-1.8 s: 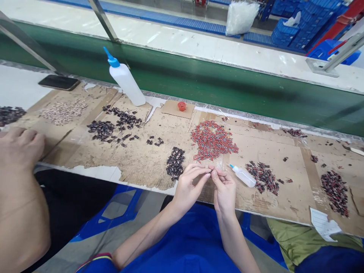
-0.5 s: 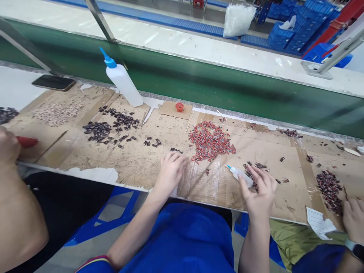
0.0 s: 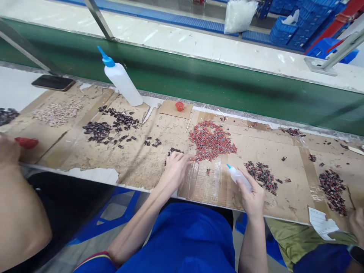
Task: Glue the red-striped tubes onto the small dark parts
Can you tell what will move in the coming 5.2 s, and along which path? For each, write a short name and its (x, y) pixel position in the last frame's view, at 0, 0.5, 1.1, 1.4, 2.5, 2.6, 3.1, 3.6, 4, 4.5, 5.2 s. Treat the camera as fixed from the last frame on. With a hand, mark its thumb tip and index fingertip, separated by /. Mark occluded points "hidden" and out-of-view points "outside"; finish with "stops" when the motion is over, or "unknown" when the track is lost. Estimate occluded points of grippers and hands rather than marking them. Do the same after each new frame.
small glue bottle with blue tip: (239, 177) (238, 179) (220, 177) (219, 176) (241, 175) (244, 172) (235, 177) (236, 180) stops
left hand: (189, 162)/(195, 162) (202, 177)/(203, 176) (198, 177)/(201, 171) (198, 176)/(201, 171) (195, 170)/(196, 167) (192, 165)/(193, 163) (191, 157)/(191, 159) (204, 172)/(206, 173) (198, 175)/(200, 173) (193, 172)/(197, 174) (201, 176)/(206, 176)
right hand: (237, 177)/(236, 170) (238, 175)/(235, 175) (217, 174)/(216, 176) (216, 173)/(215, 175) (237, 171)/(241, 172) (239, 170)/(246, 170) (240, 173)/(247, 171) (212, 172)/(210, 174) (210, 175)/(208, 175) (207, 174)/(203, 175) (207, 174)/(204, 174)

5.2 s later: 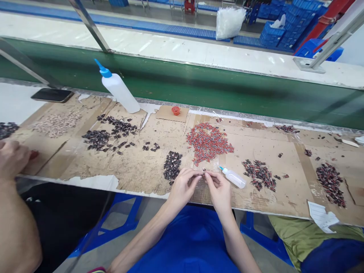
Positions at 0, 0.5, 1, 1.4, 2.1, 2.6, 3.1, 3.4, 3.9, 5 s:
small glue bottle with blue tip: (233, 178) (233, 178) (233, 178) (233, 178) (233, 180) (241, 177) (251, 181) (249, 180) (244, 179) (225, 176)
left hand: (200, 176)/(204, 176) (204, 178)/(207, 177) (205, 179)/(207, 178) (208, 182)/(211, 182) (181, 165)/(181, 168) (206, 181)/(202, 181) (220, 176)/(220, 176) (210, 179)/(211, 176) (209, 176)/(207, 173) (203, 178)/(207, 170)
right hand: (205, 174)/(203, 174) (207, 177)/(205, 175) (208, 178)/(206, 176) (212, 182)/(209, 178) (228, 185)/(232, 173) (238, 179)/(238, 169) (251, 181)/(249, 176) (247, 176)/(244, 175) (243, 175)/(238, 175) (222, 173)/(220, 177)

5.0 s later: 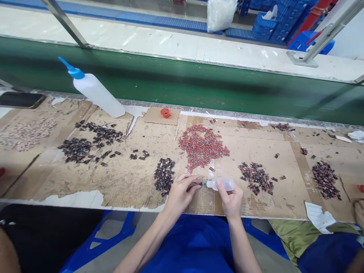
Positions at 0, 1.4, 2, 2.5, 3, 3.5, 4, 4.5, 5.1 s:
small glue bottle with blue tip: (220, 184) (236, 186) (231, 191) stops
small dark part: (201, 184) (200, 184) (197, 183) (201, 183) (204, 184) (205, 186) (207, 189) (210, 190) hidden
red-striped tube: hidden hidden (199, 183) (208, 184) (205, 184) (206, 187) (207, 190) (210, 191) hidden
left hand: (197, 185)/(201, 177) (184, 166)/(188, 168) (195, 182)/(198, 184) (197, 184)/(200, 183) (200, 187)/(204, 186) (203, 190)/(206, 188) (205, 193)/(207, 191) (207, 194)/(210, 192) (179, 178)/(183, 173)
right hand: (217, 181)/(215, 184) (232, 182)/(238, 181) (202, 183)/(198, 181) (210, 185)/(204, 185) (207, 186)/(201, 186) (205, 187)/(202, 188) (208, 193)/(203, 192) (211, 193)/(206, 193) (248, 184)/(253, 176)

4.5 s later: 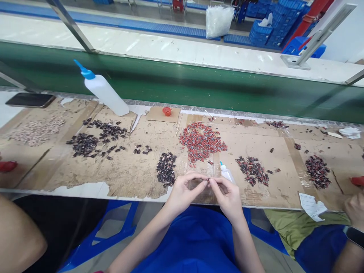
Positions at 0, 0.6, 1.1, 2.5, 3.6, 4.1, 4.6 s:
small glue bottle with blue tip: (226, 174) (226, 174) (231, 175) (218, 175) (228, 171) (224, 172) (224, 172)
small dark part: hidden hidden hidden (200, 177) (198, 176) (187, 172) (190, 169)
left hand: (206, 182)/(208, 180) (180, 170)/(184, 165) (179, 171)/(187, 174) (197, 177)/(200, 177) (196, 176)/(198, 175) (184, 174)/(189, 172) (188, 172)/(192, 170)
right hand: (210, 181)/(205, 182) (244, 173)/(249, 167) (226, 176)/(230, 172) (217, 171)/(215, 179) (233, 168)/(243, 165) (194, 162)/(193, 162) (195, 167)/(195, 169)

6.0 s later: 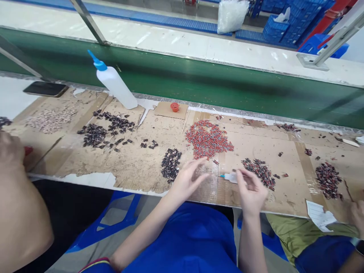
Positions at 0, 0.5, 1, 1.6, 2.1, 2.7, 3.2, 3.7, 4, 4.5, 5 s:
small glue bottle with blue tip: (233, 177) (235, 178) (242, 178) (221, 174) (220, 174) (220, 175) (236, 172) (244, 186) stops
small dark part: hidden hidden hidden (202, 176) (202, 175) (202, 176) (201, 176) (203, 178) (202, 176) (208, 176) (209, 178)
left hand: (205, 173)/(206, 161) (182, 152)/(184, 155) (205, 174)/(210, 171) (198, 175)/(202, 171) (199, 174)/(202, 173) (198, 174)/(202, 175) (193, 163)/(196, 165) (201, 171)/(205, 174) (202, 176)/(205, 172) (205, 176)/(207, 176) (209, 179)/(212, 181)
right hand: (236, 173)/(237, 170) (231, 181)/(234, 174) (237, 176)/(237, 173) (219, 171)/(219, 175) (217, 171)/(217, 175) (218, 171)/(218, 174) (235, 171)/(243, 168) (207, 176)/(204, 173) (211, 174)/(209, 171) (213, 175)/(212, 177) (210, 178)/(212, 179)

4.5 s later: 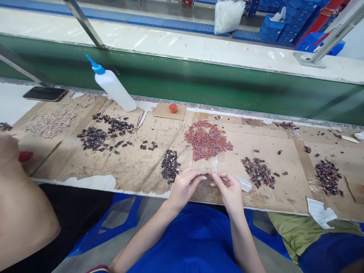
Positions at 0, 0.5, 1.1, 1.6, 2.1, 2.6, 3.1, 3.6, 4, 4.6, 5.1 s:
small glue bottle with blue tip: (242, 184) (242, 184) (242, 184) (242, 184) (234, 182) (235, 179) (237, 174) (229, 174) (227, 172) (227, 173) (234, 173)
left hand: (205, 176)/(207, 176) (209, 178)/(212, 180) (210, 180)/(214, 179) (210, 180)/(214, 180) (175, 165)/(186, 163) (205, 174)/(211, 176) (202, 173)/(207, 170) stops
right hand: (213, 175)/(212, 177) (210, 178)/(212, 178) (211, 178)/(212, 180) (213, 181)/(212, 179) (230, 183)/(234, 173) (239, 173)/(236, 170) (234, 170)/(235, 171) (225, 170)/(224, 176) (223, 169)/(221, 174) (224, 170)/(223, 177) (236, 168)/(242, 165)

